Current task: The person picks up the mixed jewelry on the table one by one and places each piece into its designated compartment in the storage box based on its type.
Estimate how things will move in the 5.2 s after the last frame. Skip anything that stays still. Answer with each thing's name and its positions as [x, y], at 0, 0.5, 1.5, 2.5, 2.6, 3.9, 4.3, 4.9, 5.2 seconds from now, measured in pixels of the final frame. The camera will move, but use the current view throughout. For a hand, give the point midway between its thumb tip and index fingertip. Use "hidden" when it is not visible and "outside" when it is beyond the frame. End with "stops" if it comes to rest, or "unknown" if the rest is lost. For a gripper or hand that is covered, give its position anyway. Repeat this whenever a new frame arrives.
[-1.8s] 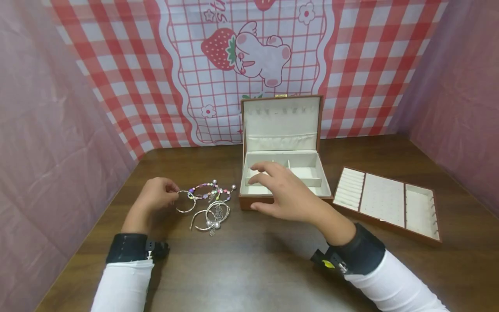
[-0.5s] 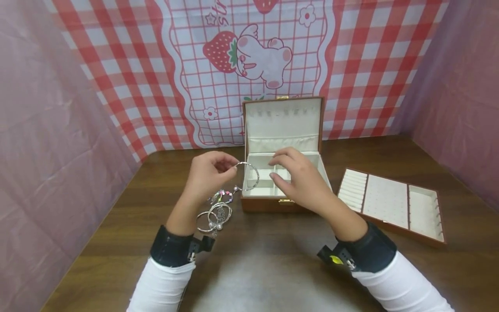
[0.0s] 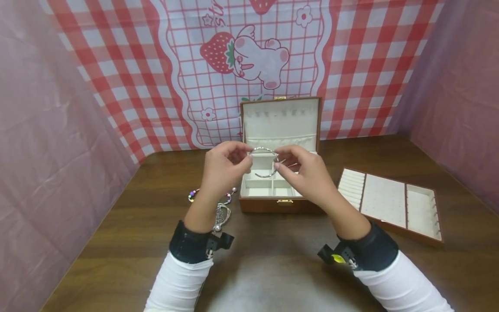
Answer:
twisted silver open bangle: [264, 162] [275, 159] [286, 156] [301, 148] [301, 147] [311, 141] [308, 142] [307, 163] [306, 168]
left hand: [255, 154] [267, 157] [279, 156] [260, 155] [258, 156] [249, 183] stops
right hand: [280, 159] [289, 153] [299, 147] [313, 141] [314, 140] [323, 136] [320, 138] [316, 158] [317, 160]

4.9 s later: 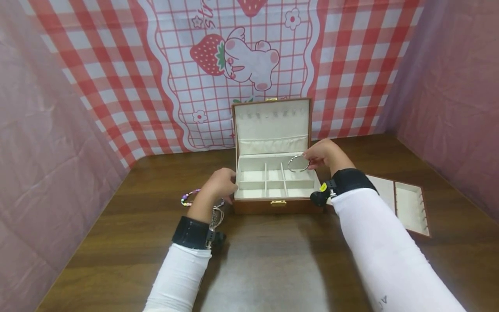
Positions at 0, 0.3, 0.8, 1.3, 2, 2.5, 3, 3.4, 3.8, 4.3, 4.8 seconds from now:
twisted silver open bangle: [299, 163] [298, 167] [299, 170] [298, 171] [300, 176] [300, 176] [300, 176] hidden hidden hidden hidden
right hand: [307, 158] [308, 160] [308, 156] [307, 154] [309, 157] [309, 159] [292, 159] [287, 172] [292, 176] [281, 183] [274, 189]

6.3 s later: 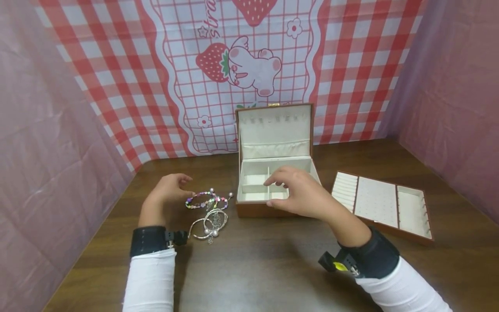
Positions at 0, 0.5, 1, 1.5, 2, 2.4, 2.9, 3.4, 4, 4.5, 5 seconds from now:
colorful beaded bracelet: [206, 201] [206, 200] [204, 201] [204, 196] [205, 190] [205, 185] [208, 182] [219, 180] [239, 191] [248, 182] [270, 183]
left hand: [199, 187] [199, 194] [195, 195] [197, 184] [200, 175] [203, 167] [204, 158] [209, 152] [229, 159] [229, 159] [250, 177]
right hand: [271, 194] [269, 195] [269, 196] [269, 196] [269, 196] [270, 195] [270, 195] [268, 192] [254, 205] [271, 183] [291, 166]

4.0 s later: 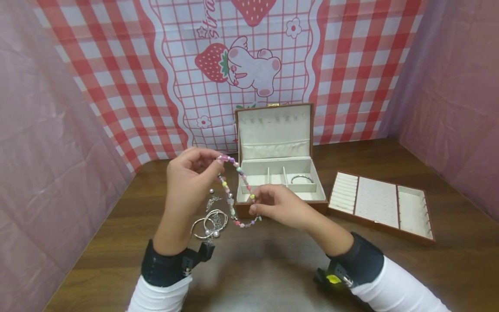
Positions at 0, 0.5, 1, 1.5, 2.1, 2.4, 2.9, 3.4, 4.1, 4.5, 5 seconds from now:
colorful beaded bracelet: [238, 192] [247, 183] [269, 184] [279, 183] [288, 185] [291, 186] [305, 186] [312, 183] [312, 177] [306, 152] [307, 136]
left hand: [228, 159] [228, 160] [250, 177] [264, 189] [276, 201] [279, 204] [268, 192] [245, 183] [248, 191] stops
right hand: [254, 206] [270, 184] [290, 166] [294, 159] [298, 157] [298, 159] [301, 160] [308, 156] [307, 148] [303, 124] [306, 109]

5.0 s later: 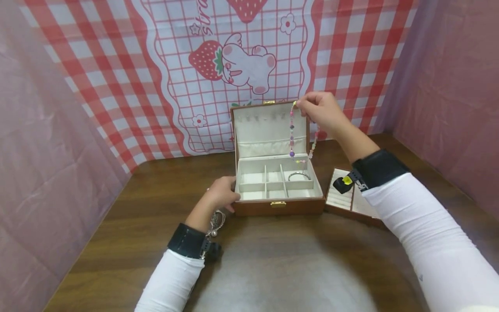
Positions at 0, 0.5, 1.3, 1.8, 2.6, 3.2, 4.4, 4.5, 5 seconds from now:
colorful beaded bracelet: [303, 133] [294, 125] [294, 133] [292, 135] [292, 136] [288, 131] stops
left hand: [244, 188] [244, 189] [244, 188] [244, 188] [244, 188] [244, 189] [244, 184] [244, 177] [266, 143]
right hand: [301, 106] [291, 102] [296, 108] [302, 112] [305, 116] [291, 152] [298, 150] stops

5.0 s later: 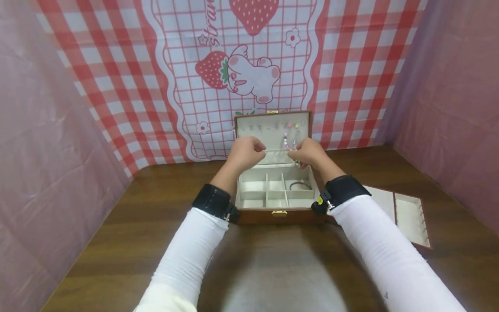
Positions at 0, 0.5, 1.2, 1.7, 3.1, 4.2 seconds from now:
left hand: [269, 151] [278, 143] [280, 155] stops
right hand: [300, 155] [301, 151] [295, 138] [291, 134] [299, 154] [303, 155]

